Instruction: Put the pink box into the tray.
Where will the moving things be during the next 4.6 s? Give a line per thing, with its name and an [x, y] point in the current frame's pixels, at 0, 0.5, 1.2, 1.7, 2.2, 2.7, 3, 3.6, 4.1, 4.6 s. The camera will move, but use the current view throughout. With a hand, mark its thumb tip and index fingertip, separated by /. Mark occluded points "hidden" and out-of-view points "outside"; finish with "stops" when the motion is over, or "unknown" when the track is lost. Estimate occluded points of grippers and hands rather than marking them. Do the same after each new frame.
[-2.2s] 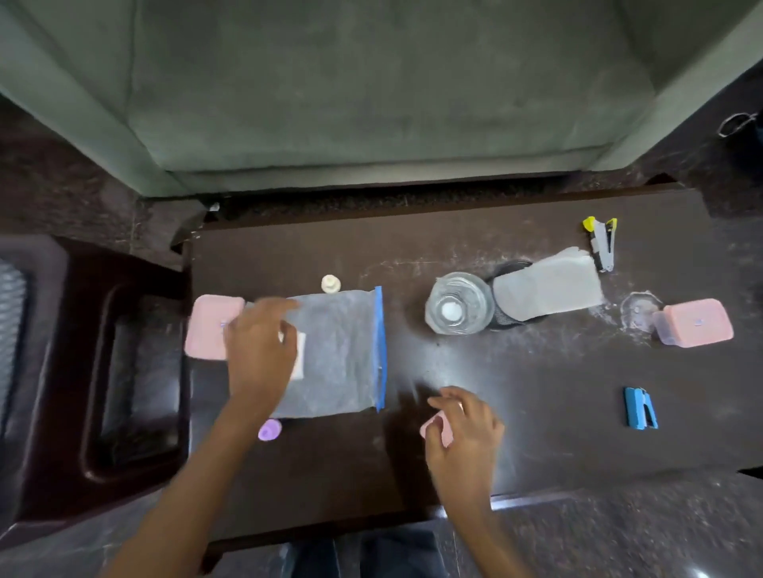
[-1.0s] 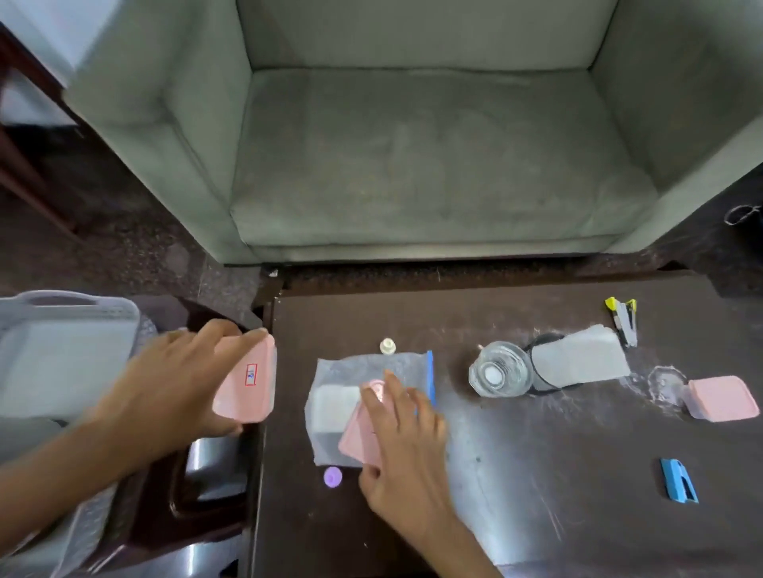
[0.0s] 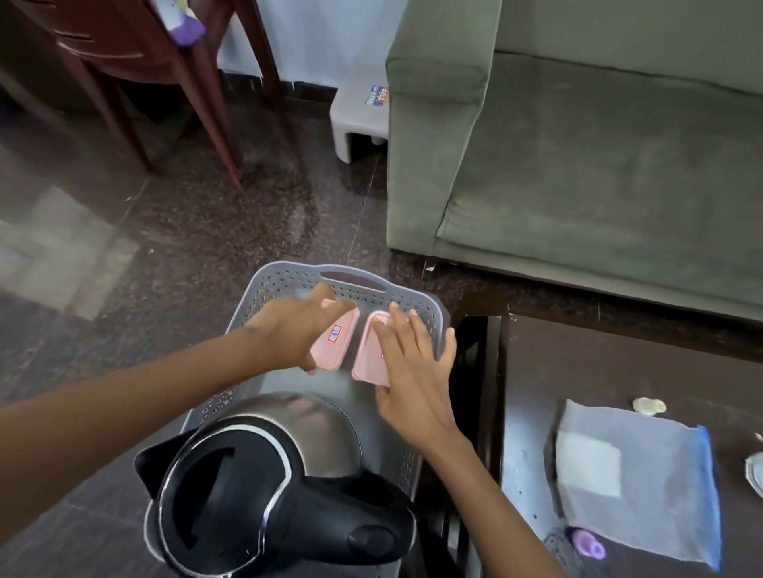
pink lidded box: [334, 335] [332, 336] [355, 328] stops
pink lidded box: [376, 348] [391, 341] [399, 336] [399, 337] [402, 342] stops
pink lidded box: outside outside outside outside outside outside outside outside outside [613, 338]
left hand: [309, 370]/[349, 302] [315, 334]/[304, 307] [342, 332]/[341, 319] [350, 318]/[338, 298] [644, 432]/[642, 395] outside outside outside outside [573, 404]/[619, 283]
right hand: [389, 382]/[377, 318] [390, 385]/[383, 336] [392, 371]/[390, 340] [383, 373]/[388, 338] [638, 460]/[616, 451] outside outside outside outside [649, 438]/[710, 351]

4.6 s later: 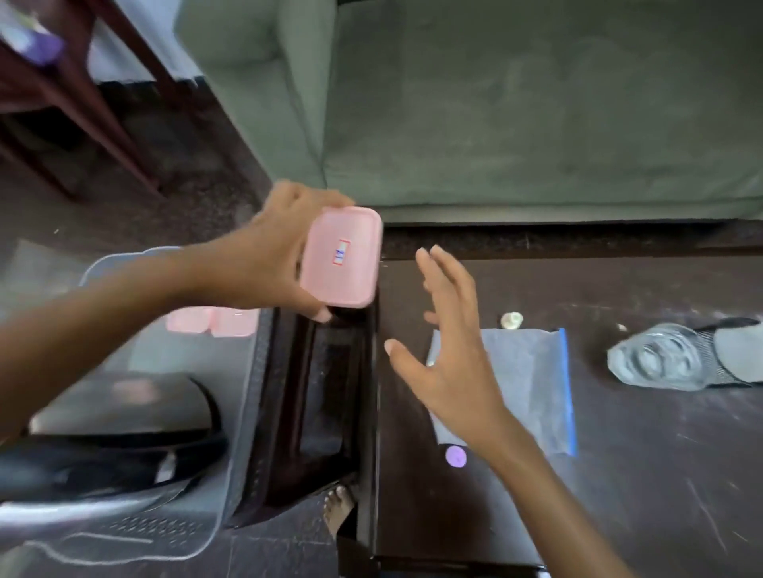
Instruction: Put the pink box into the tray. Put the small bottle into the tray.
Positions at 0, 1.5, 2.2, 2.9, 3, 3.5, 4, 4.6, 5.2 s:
pink lidded box: [342, 256] [152, 304] stops
small cream bottle: [511, 321] [511, 321] [511, 321] [511, 321] [511, 321] [512, 322] [451, 347] [294, 317] [105, 300]
small purple bottle: [455, 456] [455, 456] [455, 456] [455, 456] [455, 456] [455, 456] [453, 459] [334, 344] [174, 307]
left hand: [325, 326]/[354, 203] [158, 314]/[149, 290] [148, 314]/[132, 310] [454, 344]/[462, 334] [486, 333]/[497, 327] [515, 320]/[515, 312] [454, 349]/[457, 339] [286, 322]/[299, 312] [94, 297]/[97, 290]
right hand: [387, 342]/[415, 248] [253, 339]/[237, 331] [233, 345]/[227, 326] [506, 432]/[488, 422] [536, 444]/[518, 435] [554, 459]/[541, 447] [453, 469]/[452, 451] [329, 347]/[331, 348] [176, 308]/[165, 303]

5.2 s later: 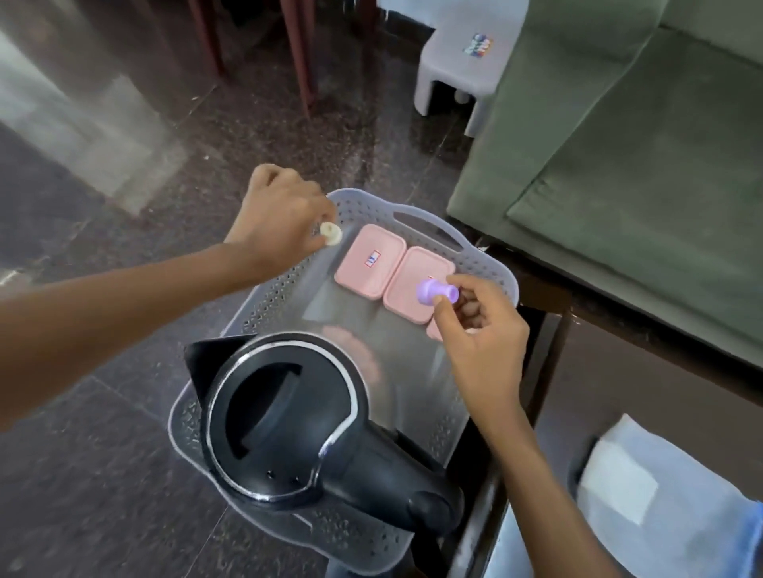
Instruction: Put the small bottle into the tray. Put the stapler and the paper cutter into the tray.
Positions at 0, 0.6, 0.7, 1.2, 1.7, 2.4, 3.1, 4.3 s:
small cream bottle: [330, 234] [340, 242] stops
small purple bottle: [438, 292] [353, 218] [347, 221] [347, 230] stops
left hand: [328, 228]/[330, 220] [336, 239]/[321, 234] [332, 242]/[318, 239] [333, 249]/[325, 241] [364, 215]/[392, 223] outside outside outside
right hand: [445, 296]/[440, 288] [359, 210]/[355, 205] [348, 218]/[347, 207] [351, 216]/[350, 204] [416, 254]/[398, 250] outside outside outside

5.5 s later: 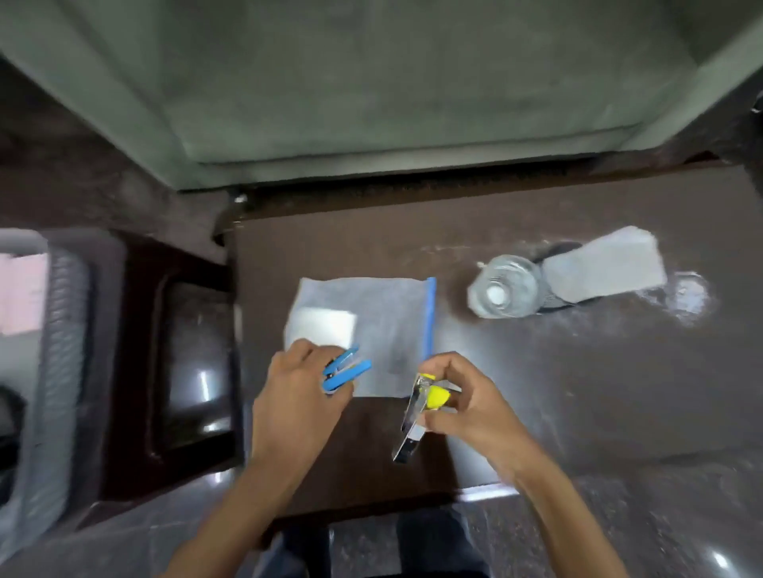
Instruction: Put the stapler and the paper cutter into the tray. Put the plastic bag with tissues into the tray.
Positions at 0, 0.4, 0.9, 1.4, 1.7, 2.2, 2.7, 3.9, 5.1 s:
blue stapler: [345, 371] outside outside outside outside outside outside [19, 347] [19, 347]
yellow and silver stapler: [420, 414] outside outside [25, 404] [18, 392] stops
clear zip bag with tissues: [361, 335] [361, 335] [361, 335] [361, 335] [361, 335] [361, 335] [361, 335] [354, 338] [325, 346]
left hand: [350, 380]/[346, 353] outside outside outside outside outside outside [294, 310]/[317, 303] [272, 376]/[266, 342]
right hand: [416, 426]/[417, 379] [25, 384]/outside outside [14, 372]/[9, 362] [2, 377]/outside [38, 335]/[21, 342] [85, 343]/[47, 350] [343, 396]/[335, 389] [380, 365]/[373, 330]

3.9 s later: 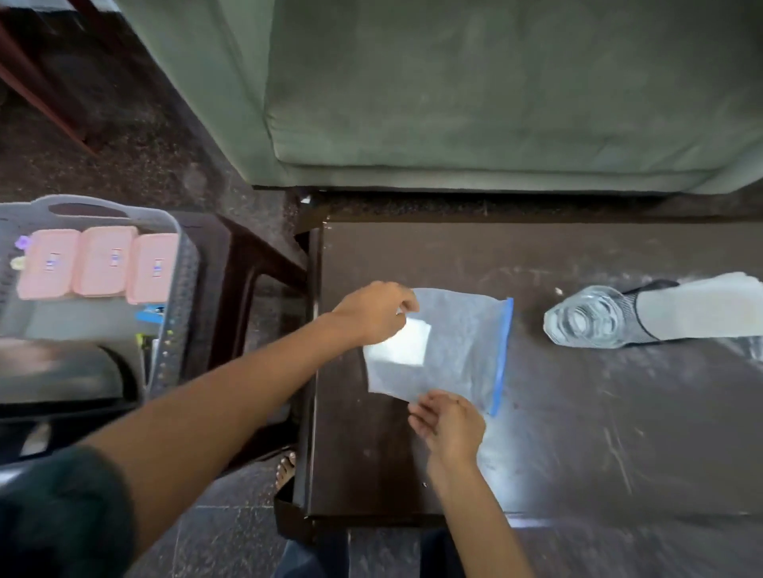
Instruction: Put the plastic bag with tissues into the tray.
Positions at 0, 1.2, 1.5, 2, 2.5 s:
clear zip bag with tissues: [439, 349] [410, 353] [417, 371] [389, 339] [63, 238]
left hand: [396, 315]/[415, 311] [366, 375]/[366, 341] [366, 365]/[365, 357] [323, 307]/[315, 272] outside
right hand: [430, 404]/[426, 397] [469, 380]/[465, 344] [468, 374]/[469, 370] [470, 300]/[463, 312] [108, 192]/[103, 180]

